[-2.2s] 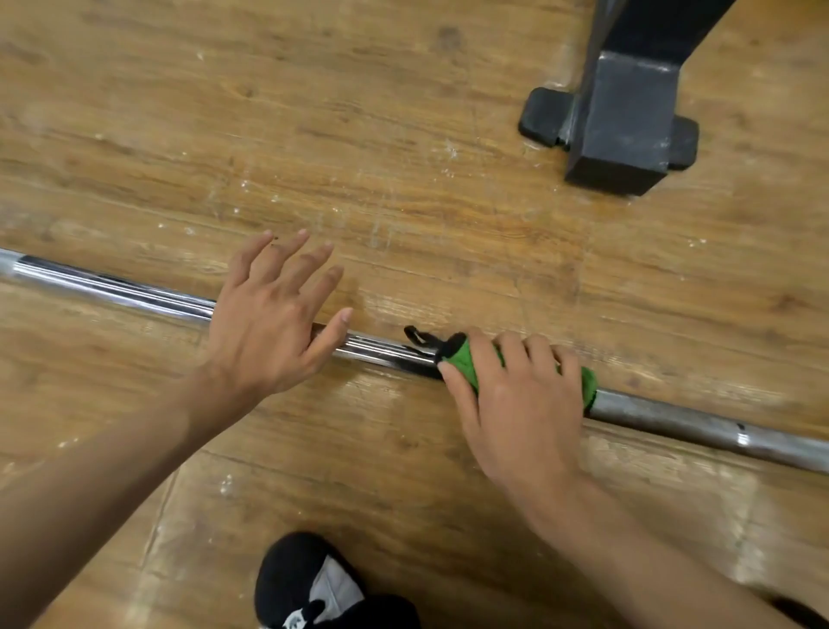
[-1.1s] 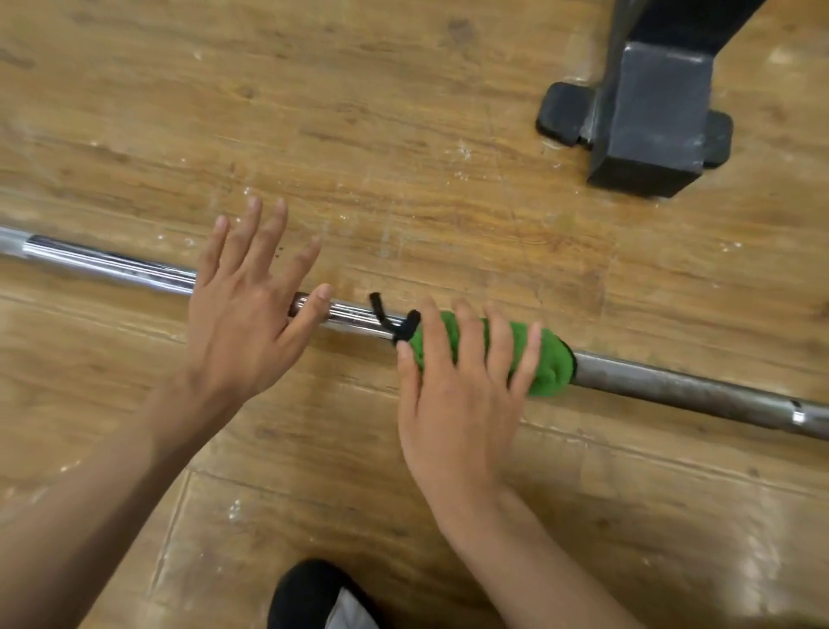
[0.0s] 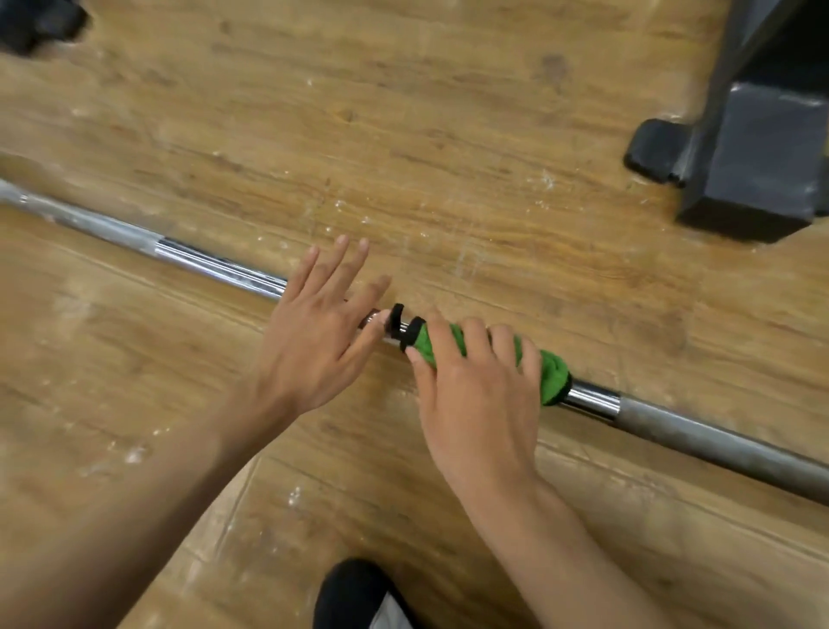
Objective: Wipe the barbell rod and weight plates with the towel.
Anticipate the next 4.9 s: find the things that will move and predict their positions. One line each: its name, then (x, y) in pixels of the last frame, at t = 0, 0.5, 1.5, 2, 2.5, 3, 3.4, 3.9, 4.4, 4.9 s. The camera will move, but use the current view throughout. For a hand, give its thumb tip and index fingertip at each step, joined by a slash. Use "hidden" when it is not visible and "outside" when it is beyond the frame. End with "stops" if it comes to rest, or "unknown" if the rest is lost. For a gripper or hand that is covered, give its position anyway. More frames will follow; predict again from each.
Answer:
green towel with black trim: (484, 358) (464, 362) (584, 341) (584, 307) (572, 320) (574, 309) (540, 307) (459, 285) (576, 327) (542, 316)
steel barbell with weight plates: (382, 324) (367, 329) (411, 298) (427, 265) (419, 268) (392, 259) (392, 259) (398, 262) (418, 275) (411, 273)
left hand: (384, 305)/(379, 273) (365, 314)/(362, 279) (384, 265)/(385, 239) (402, 238)/(390, 206) (376, 269)/(372, 219) (355, 270)/(380, 207) (359, 277)/(383, 210) (361, 295)/(379, 217) (362, 313)/(372, 231) (369, 300)/(369, 242)
right hand: (427, 347)/(443, 312) (402, 347)/(424, 319) (517, 311)/(547, 313) (558, 330)/(541, 257) (588, 341)/(550, 269) (509, 316)/(535, 269) (494, 313)/(503, 247) (420, 305)/(425, 239) (542, 336)/(545, 271) (514, 329)/(512, 260)

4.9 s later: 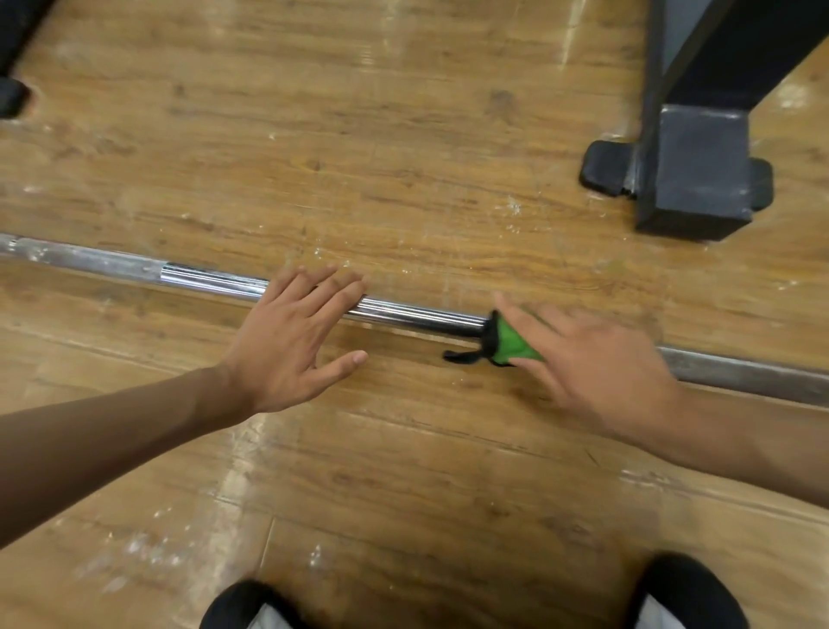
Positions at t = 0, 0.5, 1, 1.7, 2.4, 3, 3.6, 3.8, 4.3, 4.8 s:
green towel with black trim: (538, 341) (455, 367) (577, 439) (521, 462) (556, 433) (473, 318) (465, 237) (540, 234) (487, 220) (606, 239)
steel barbell with weight plates: (407, 315) (387, 352) (404, 402) (385, 438) (392, 398) (396, 305) (400, 224) (408, 216) (409, 205) (430, 213)
left hand: (369, 347)/(360, 288) (354, 405)/(349, 319) (330, 453)/(331, 360) (325, 479)/(328, 380) (344, 446)/(340, 338) (369, 354)/(359, 257) (398, 270)/(375, 195) (399, 257)/(376, 187) (408, 245)/(375, 187) (406, 253)/(373, 190)
right hand: (514, 357)/(501, 291) (415, 387)/(414, 321) (556, 457)/(533, 387) (524, 473)/(484, 421) (560, 448)/(521, 389) (467, 338)/(445, 276) (415, 280)/(420, 193) (498, 279)/(503, 194) (427, 259)/(449, 170) (518, 274)/(567, 197)

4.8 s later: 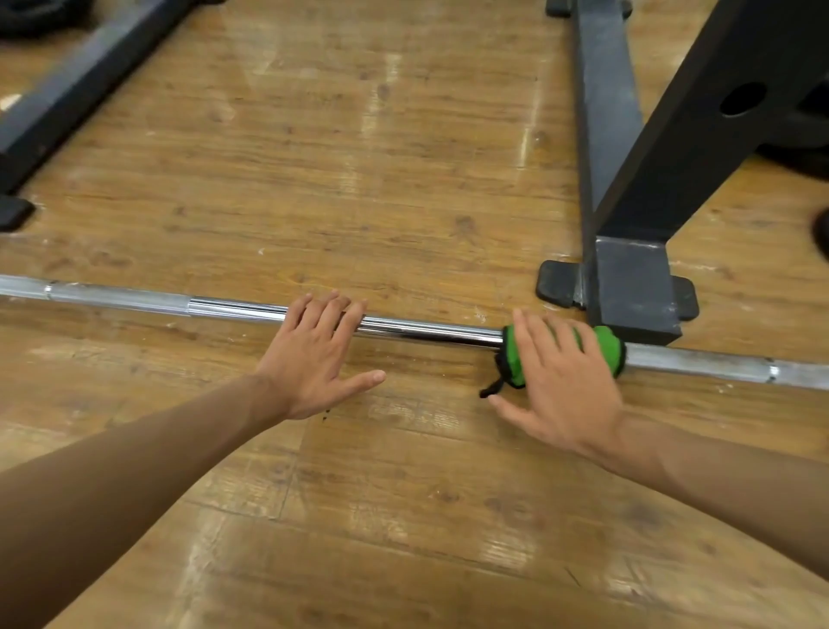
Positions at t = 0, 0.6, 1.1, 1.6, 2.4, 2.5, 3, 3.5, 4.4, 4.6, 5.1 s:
green towel with black trim: (561, 354) (584, 356) (510, 375) (459, 410) (492, 476) (570, 486) (432, 450) (573, 486) (475, 487) (443, 468) (448, 433)
steel barbell with weight plates: (404, 329) (408, 331) (385, 350) (383, 393) (372, 451) (377, 450) (365, 434) (385, 451) (374, 466) (372, 449) (363, 415)
left hand: (382, 367)/(353, 305) (379, 371)/(354, 309) (373, 402)/(349, 332) (350, 457)/(347, 369) (347, 517)/(346, 420) (351, 518)/(349, 418) (364, 504)/(351, 408) (376, 532)/(344, 426) (376, 551)/(341, 440) (374, 512)/(349, 426) (300, 495)/(307, 390)
right hand: (486, 386)/(525, 315) (530, 392)/(547, 320) (453, 409)/(469, 332) (400, 448)/(422, 368) (444, 533)/(444, 422) (514, 535)/(516, 427) (383, 512)/(390, 401) (505, 536)/(532, 435) (421, 542)/(445, 449) (375, 522)/(412, 434) (384, 452)/(418, 391)

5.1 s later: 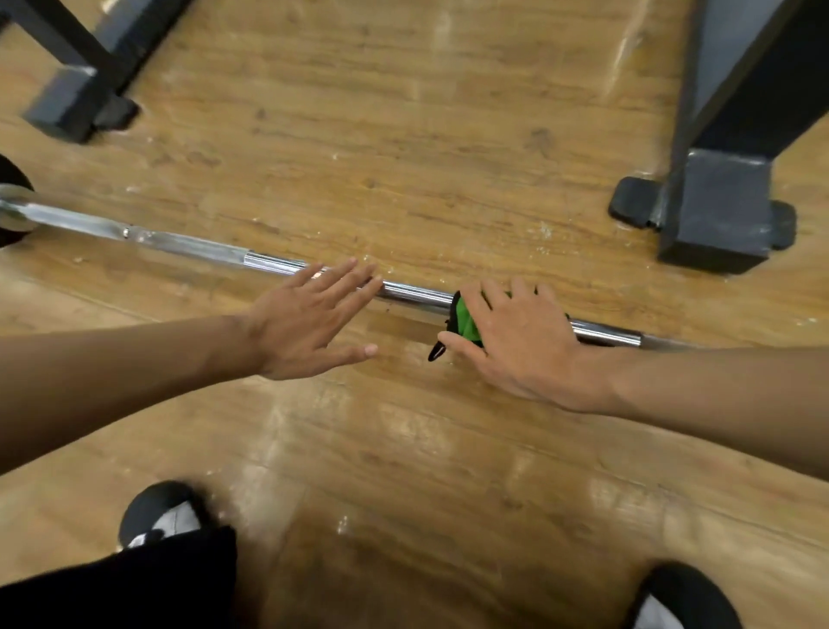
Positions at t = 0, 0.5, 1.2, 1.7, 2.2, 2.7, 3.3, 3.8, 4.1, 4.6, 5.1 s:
green towel with black trim: (503, 324) (496, 305) (473, 309) (461, 330) (416, 313) (414, 296) (425, 266) (425, 257) (417, 260) (438, 272) (451, 257)
steel barbell with weight plates: (427, 297) (391, 281) (403, 292) (403, 317) (415, 312) (418, 298) (423, 271) (427, 268) (430, 270) (421, 269) (423, 261)
left hand: (373, 346)/(379, 271) (301, 298)/(345, 238) (328, 265)/(346, 219) (332, 282)/(333, 236) (335, 276)/(341, 241) (340, 265)/(346, 240) (348, 242)/(345, 234) (351, 242)/(346, 234) (352, 241)/(345, 233) (342, 228)/(343, 233) (345, 228)/(344, 198)
right hand: (444, 329)/(477, 289) (426, 291)/(462, 268) (430, 283)/(452, 291) (409, 300)/(437, 312) (368, 285)/(392, 299) (365, 277)/(392, 276) (391, 263)/(414, 248) (411, 244)/(423, 248) (401, 248)/(422, 249) (425, 277)/(447, 246) (429, 261)/(454, 244)

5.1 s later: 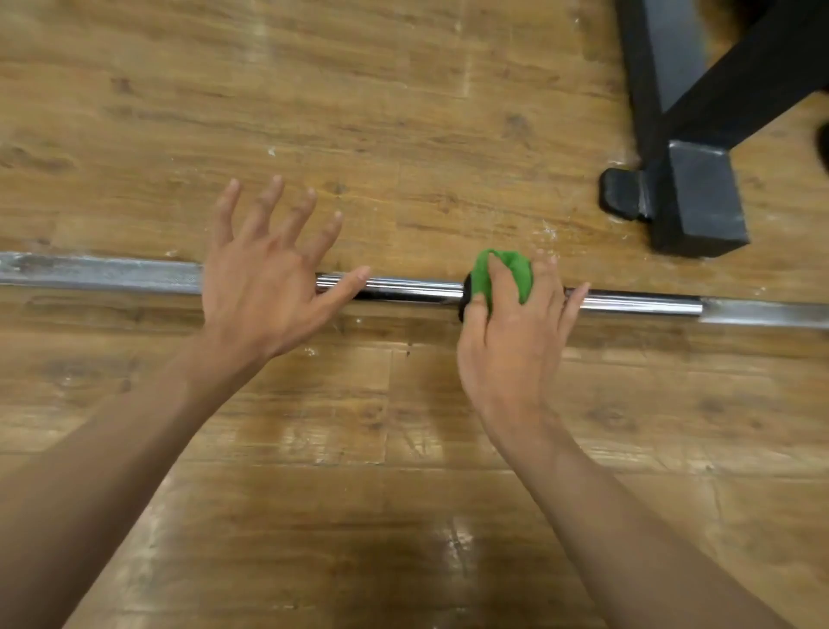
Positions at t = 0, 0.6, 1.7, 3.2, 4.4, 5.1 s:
green towel with black trim: (505, 283) (426, 294) (409, 421) (399, 387) (483, 355) (536, 309)
steel barbell with weight plates: (473, 293) (480, 306) (480, 433) (486, 398) (485, 362) (486, 310)
left hand: (367, 264)/(330, 215) (363, 279)/(326, 216) (320, 410)/(314, 345) (326, 355)/(315, 309) (330, 323)/(315, 279) (225, 249)/(210, 217)
right hand: (485, 294)/(497, 265) (406, 285)/(413, 269) (406, 421)/(404, 398) (387, 370)/(388, 371) (470, 361)/(473, 325) (526, 312)/(533, 292)

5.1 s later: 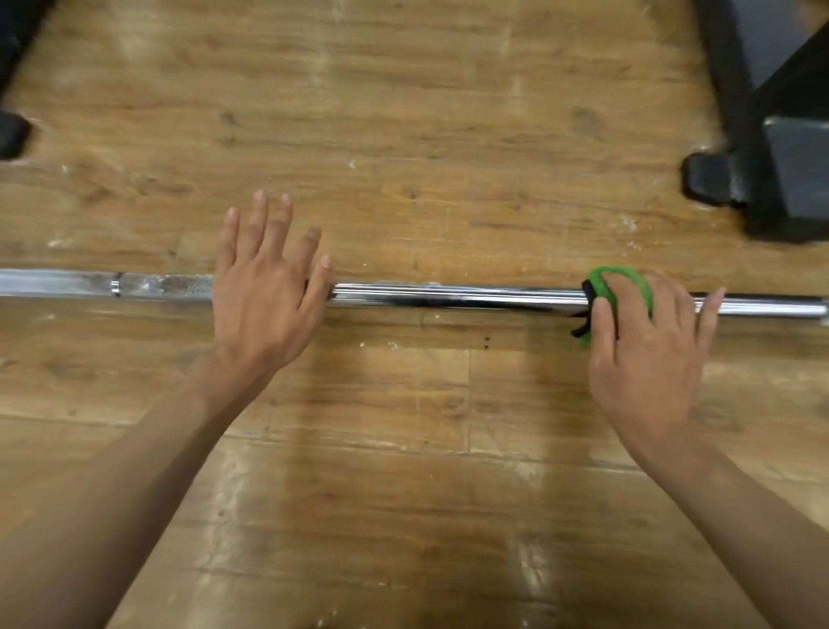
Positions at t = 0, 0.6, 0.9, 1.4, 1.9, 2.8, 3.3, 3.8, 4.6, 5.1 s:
green towel with black trim: (622, 298) (534, 302) (378, 322) (375, 395) (364, 478) (497, 376) (527, 285) (489, 242) (333, 215) (364, 275)
steel barbell with weight plates: (570, 300) (557, 304) (551, 333) (571, 417) (588, 513) (589, 398) (549, 289) (539, 245) (526, 225) (528, 286)
left hand: (324, 250)/(308, 225) (320, 258)/(308, 231) (316, 289)/(308, 260) (306, 380)/(300, 329) (292, 479)/(291, 409) (309, 346)/(310, 321) (269, 257)/(272, 228) (281, 211)/(283, 199) (288, 193)/(290, 199) (279, 258)/(275, 241)
right hand: (611, 301)/(617, 282) (527, 295)/(526, 286) (362, 317)/(362, 308) (358, 390)/(361, 375) (346, 483)/(349, 453) (484, 366)/(487, 357) (520, 268)/(527, 270) (482, 239)/(493, 224) (314, 206)/(323, 212) (353, 272)/(358, 275)

